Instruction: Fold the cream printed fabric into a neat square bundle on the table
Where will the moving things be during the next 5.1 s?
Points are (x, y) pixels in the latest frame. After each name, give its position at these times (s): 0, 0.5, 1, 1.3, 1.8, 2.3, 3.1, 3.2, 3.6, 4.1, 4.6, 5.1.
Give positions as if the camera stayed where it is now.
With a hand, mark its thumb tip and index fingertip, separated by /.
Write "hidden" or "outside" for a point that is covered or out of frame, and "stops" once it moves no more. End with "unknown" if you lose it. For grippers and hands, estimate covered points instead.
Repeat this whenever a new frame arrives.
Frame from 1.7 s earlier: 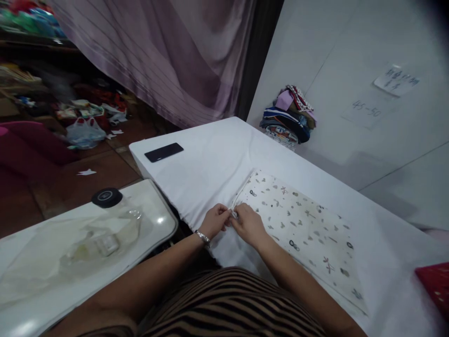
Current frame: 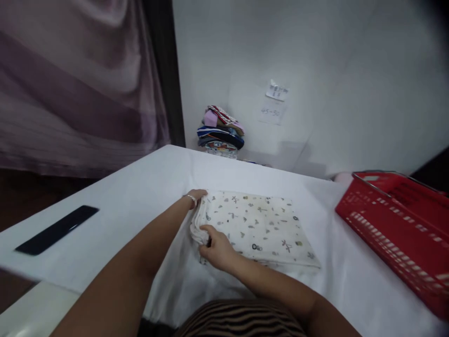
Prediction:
cream printed fabric: (253, 225) (271, 222) (282, 233) (284, 234) (282, 233) (284, 227) (277, 227) (277, 227) (261, 218) (244, 209) (240, 206) (240, 207)
left hand: (208, 193)/(207, 194) (237, 175)/(235, 174) (292, 195)/(289, 186) (294, 199)/(293, 192) (300, 203)/(293, 193) (277, 223)/(273, 212) (259, 219)/(251, 210) (257, 215)/(246, 210) (248, 200)/(243, 190) (232, 197)/(230, 190) (235, 240)/(239, 232) (237, 248)/(239, 233)
right hand: (204, 249)/(199, 229) (254, 231)/(256, 218) (313, 252)/(311, 244) (314, 252)/(311, 246) (315, 255)/(308, 247) (310, 241)/(306, 223) (298, 223)/(299, 214) (300, 226)/(302, 217) (281, 232)/(289, 221) (280, 199)/(278, 199) (272, 199)/(275, 202) (271, 204)/(274, 206)

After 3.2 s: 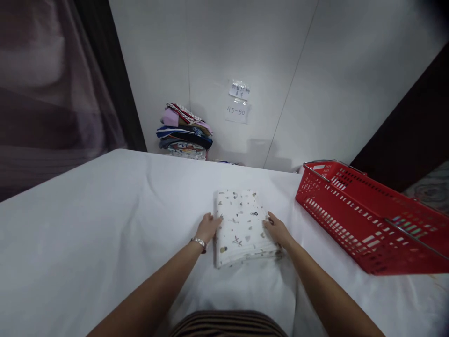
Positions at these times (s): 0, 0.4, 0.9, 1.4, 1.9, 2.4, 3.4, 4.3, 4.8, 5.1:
cream printed fabric: (243, 226) (226, 220) (208, 213) (202, 211) (203, 212) (206, 211) (207, 216) stops
left hand: (221, 218)/(212, 214) (212, 203)/(207, 193) (193, 203)/(192, 195) (193, 250)/(199, 240) (196, 258)/(199, 241) (173, 248)/(181, 236) (211, 237)/(213, 234) (220, 235)/(221, 236) (235, 239)/(235, 237) (234, 237)/(236, 238)
right hand: (264, 221)/(266, 212) (244, 230)/(253, 218) (244, 197)/(243, 197) (238, 198)/(241, 201) (237, 203)/(241, 205) (239, 216)/(244, 219) (241, 235)/(235, 231) stops

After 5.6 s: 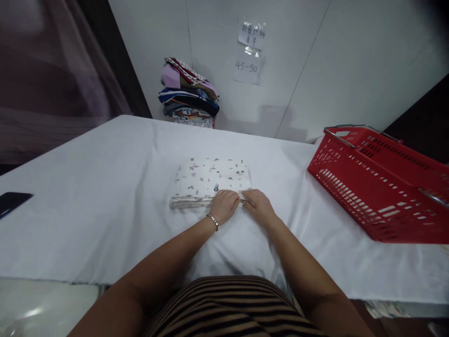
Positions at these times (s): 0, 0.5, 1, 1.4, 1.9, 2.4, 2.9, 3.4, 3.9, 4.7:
left hand: (240, 199)/(240, 201) (227, 201)/(233, 196) (186, 203)/(193, 198) (183, 199)/(188, 197) (188, 200)/(191, 202) (188, 196)/(189, 200) (186, 198)/(187, 201) (188, 201)/(190, 201) (190, 198)/(188, 200) (186, 202)/(187, 203)
right hand: (245, 201)/(240, 194) (246, 201)/(242, 199) (246, 203)/(240, 201) (239, 202)/(234, 198) (211, 199)/(209, 201) (211, 198)/(209, 200) (206, 198)/(206, 200) stops

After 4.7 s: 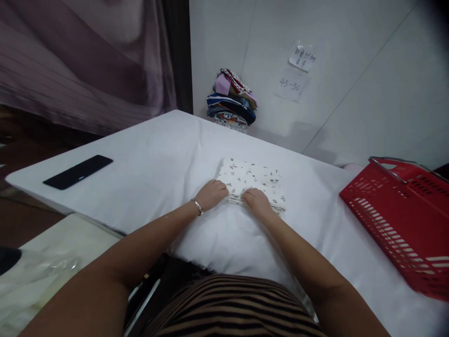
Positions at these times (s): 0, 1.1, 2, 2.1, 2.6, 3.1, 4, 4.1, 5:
right hand: (242, 198)/(242, 199) (244, 201)/(240, 196) (243, 199)/(240, 195) (243, 199)/(240, 195) (243, 200)/(240, 195) (239, 201)/(240, 195) (241, 202)/(239, 198) (241, 203)/(238, 199) (279, 198)/(278, 191)

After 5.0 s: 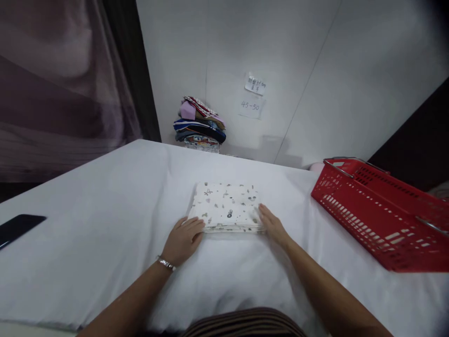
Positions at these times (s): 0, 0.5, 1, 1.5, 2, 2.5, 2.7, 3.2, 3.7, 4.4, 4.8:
cream printed fabric: (227, 206) (225, 206) (227, 209) (228, 209) (229, 210) (246, 205) (249, 203) stops
left hand: (201, 231)/(207, 226) (214, 204)/(208, 194) (217, 193)/(211, 183) (204, 185)/(200, 183) (199, 209)/(196, 213) (217, 218)/(217, 219) (224, 228)/(224, 228) (229, 231)/(230, 230) (233, 232)/(230, 234) stops
right hand: (260, 216)/(258, 207) (242, 194)/(246, 185) (242, 197)/(246, 188) (247, 195)/(251, 189) (255, 212)/(256, 205) (270, 201)/(269, 197) (242, 223)/(239, 224) (236, 228)/(231, 227) (235, 225)/(232, 229) (237, 228)/(233, 230) (234, 229)/(229, 227)

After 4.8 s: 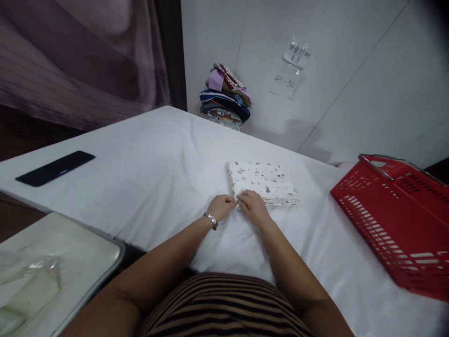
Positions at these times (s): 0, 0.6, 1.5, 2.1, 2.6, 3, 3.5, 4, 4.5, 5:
left hand: (235, 204)/(234, 207) (234, 204)/(234, 206) (236, 199)/(232, 204) (237, 201)/(232, 206) (236, 197)/(231, 202) (238, 197)/(233, 202) (237, 202)/(234, 206) (236, 201)/(234, 203) (237, 196)/(235, 194) (242, 203)/(237, 208)
right hand: (239, 201)/(235, 198) (240, 202)/(236, 200) (241, 200)/(238, 200) (244, 199)/(241, 197) (243, 201)/(239, 198) (243, 201)/(241, 198) (244, 200)/(242, 197) (243, 201)/(240, 198) (243, 204)/(241, 196) (247, 199)/(245, 194)

